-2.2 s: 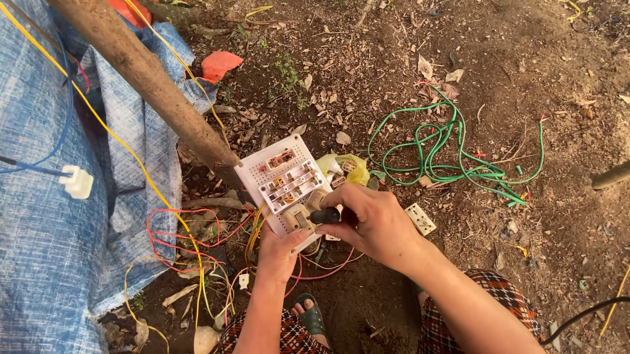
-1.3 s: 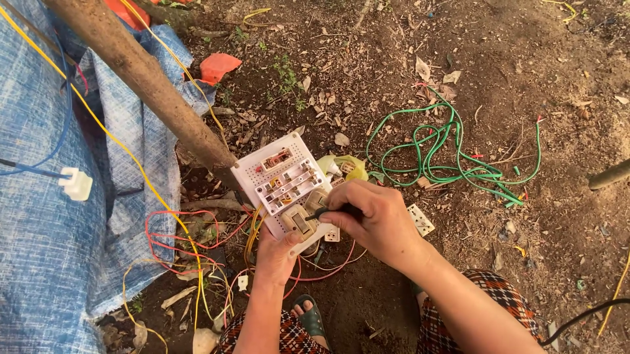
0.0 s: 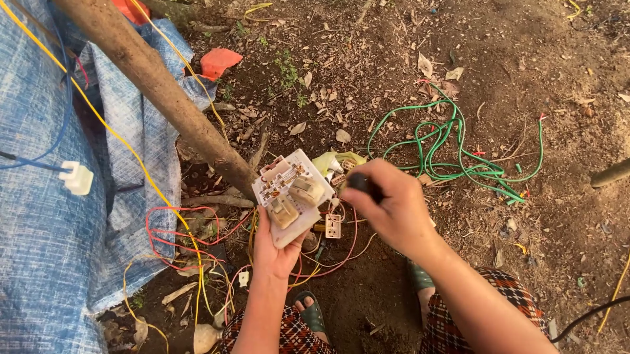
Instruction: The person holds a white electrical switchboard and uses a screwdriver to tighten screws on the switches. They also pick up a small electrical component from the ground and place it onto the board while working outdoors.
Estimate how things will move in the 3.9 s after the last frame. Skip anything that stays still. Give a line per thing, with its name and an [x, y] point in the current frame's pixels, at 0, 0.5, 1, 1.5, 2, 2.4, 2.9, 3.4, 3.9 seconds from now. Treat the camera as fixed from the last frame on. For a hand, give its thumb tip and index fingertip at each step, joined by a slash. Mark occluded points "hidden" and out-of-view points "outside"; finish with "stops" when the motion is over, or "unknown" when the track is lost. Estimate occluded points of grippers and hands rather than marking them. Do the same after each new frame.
white electrical switchboard: [291, 195] [290, 190] [294, 188] [298, 173] [287, 189] stops
black-handled screwdriver: [360, 183] [354, 182] [350, 191] [356, 191] [348, 205] [347, 205] [349, 206] [349, 229] [345, 228]
left hand: [258, 209]/[283, 200] [269, 209]/[280, 199] [274, 224]/[284, 214] [287, 234]/[293, 228] [316, 245]/[294, 214] [311, 243]/[294, 215] [314, 250]/[307, 216] [314, 241]/[296, 213] [316, 241]/[296, 213]
right hand: [346, 195]/[349, 182] [340, 193]/[344, 179] [332, 200]/[328, 196] [340, 189]/[335, 180] [332, 204]/[326, 193] [331, 206]/[326, 196] [333, 205]/[328, 193] [338, 238]/[314, 198] [333, 237]/[315, 190]

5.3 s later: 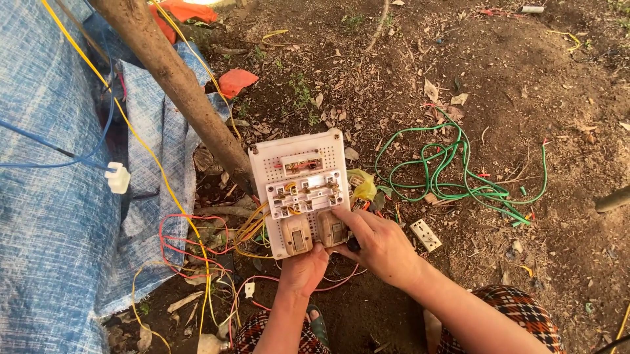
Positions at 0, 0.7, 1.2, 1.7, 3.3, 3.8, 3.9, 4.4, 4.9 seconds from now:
white electrical switchboard: [300, 193] [299, 195] [299, 195] [292, 193] hidden hidden hidden [297, 190] [298, 205]
black-handled screwdriver: [353, 243] [342, 247] [340, 246] [371, 219] [433, 236] [429, 226] [429, 226] [438, 215] [355, 256]
right hand: [339, 246]/[335, 207] [334, 251]/[336, 208] [331, 251]/[332, 208] [351, 226]/[348, 213] [431, 241]/[430, 239] [426, 225]/[427, 223] [427, 225]/[428, 223] [428, 216]/[428, 213] [341, 257]/[337, 250]

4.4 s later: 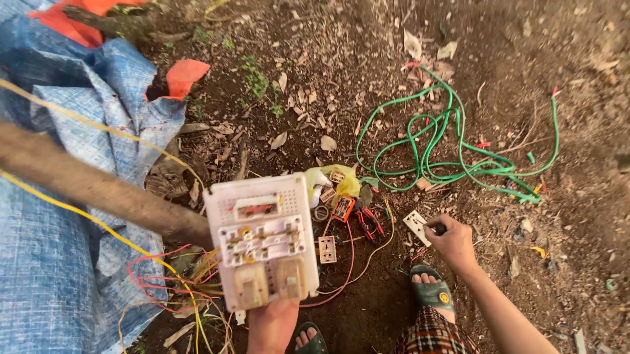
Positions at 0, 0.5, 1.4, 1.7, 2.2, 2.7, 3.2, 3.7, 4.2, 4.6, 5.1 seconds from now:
white electrical switchboard: [262, 242] [252, 291] [280, 275] [279, 277] [278, 279] [273, 282] [272, 289] [283, 265] [282, 270] [286, 266] [281, 262]
black-handled screwdriver: [438, 228] outside [318, 341] [329, 341] [327, 353] outside outside outside outside outside outside
left hand: [295, 342]/[277, 303] outside/[261, 312] [309, 342]/[284, 297] [305, 342]/[279, 292] [306, 343]/[283, 302] [306, 346]/[279, 309] outside/[277, 306] [308, 323]/[296, 287] [308, 331]/[294, 289] [313, 325]/[298, 286] [306, 315]/[296, 285]
right hand: [426, 230]/[427, 226] outside [306, 350]/[302, 340] [305, 352]/[300, 337] outside/[302, 349] outside outside/[295, 353] outside outside outside outside

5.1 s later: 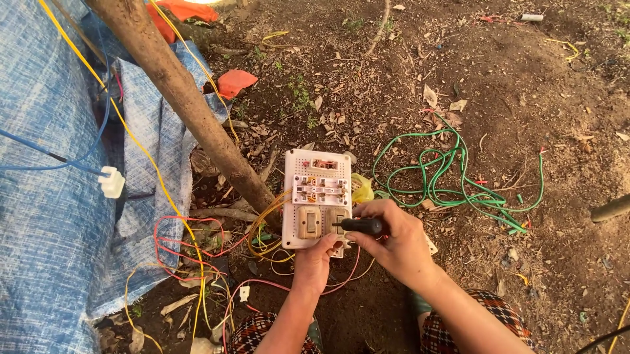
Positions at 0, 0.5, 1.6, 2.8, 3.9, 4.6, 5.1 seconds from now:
white electrical switchboard: [317, 199] [316, 198] [307, 196] [299, 191] [302, 190] [307, 190] [314, 195]
black-handled screwdriver: [359, 225] [358, 224] [355, 220] [358, 219] [354, 223] [372, 205] [359, 204]
left hand: [333, 239]/[324, 222] [331, 239]/[322, 221] [330, 233]/[309, 212] [328, 233]/[303, 210] [328, 234]/[304, 212] [324, 234]/[301, 207] [329, 246]/[306, 211]
right hand: [353, 236]/[362, 212] [352, 236]/[353, 203] [356, 229]/[362, 216] [371, 226]/[374, 216] [361, 232]/[362, 221] [367, 218]/[373, 207] [337, 228]/[347, 208]

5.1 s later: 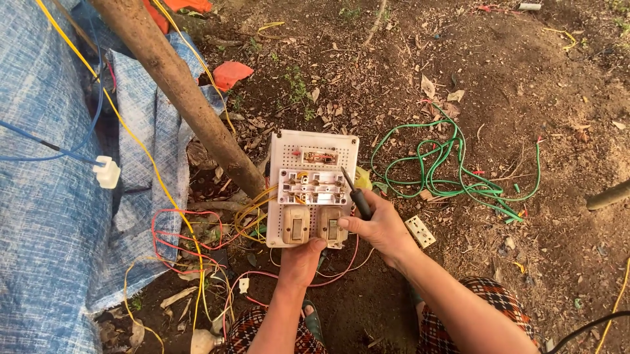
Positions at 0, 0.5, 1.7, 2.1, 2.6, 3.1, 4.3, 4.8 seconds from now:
black-handled screwdriver: [358, 198] [356, 200] [360, 201] [364, 196] [370, 195] [368, 199] [367, 210] [365, 214]
left hand: [329, 241]/[306, 205] [328, 246]/[306, 206] [328, 247]/[308, 208] [331, 245]/[312, 206] [337, 257]/[316, 212] [326, 254]/[312, 215] [321, 264]/[310, 225] [321, 263]/[312, 223]
right hand: [337, 222]/[346, 202] [336, 223]/[343, 202] [345, 220]/[343, 201] [344, 217]/[348, 207] [349, 210]/[356, 210] [346, 216]/[354, 215] [342, 243]/[339, 210] [341, 245]/[336, 210]

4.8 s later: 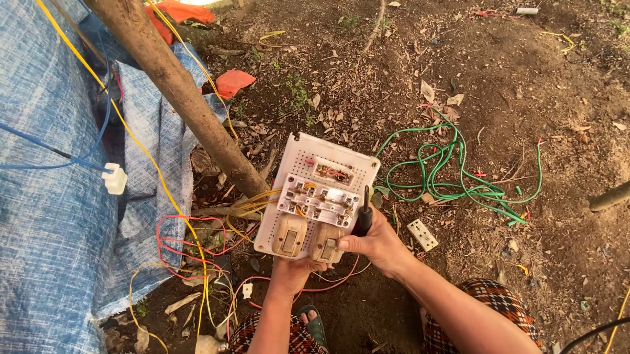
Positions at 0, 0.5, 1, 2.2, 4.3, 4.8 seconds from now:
black-handled screwdriver: [364, 216] [364, 216] [363, 217] [359, 210] [422, 228] [418, 231]
right hand: [341, 247]/[335, 213] [339, 246]/[337, 215] [339, 247]/[335, 211] [337, 242]/[334, 219] [426, 229]/[422, 227] [424, 234]/[425, 231]

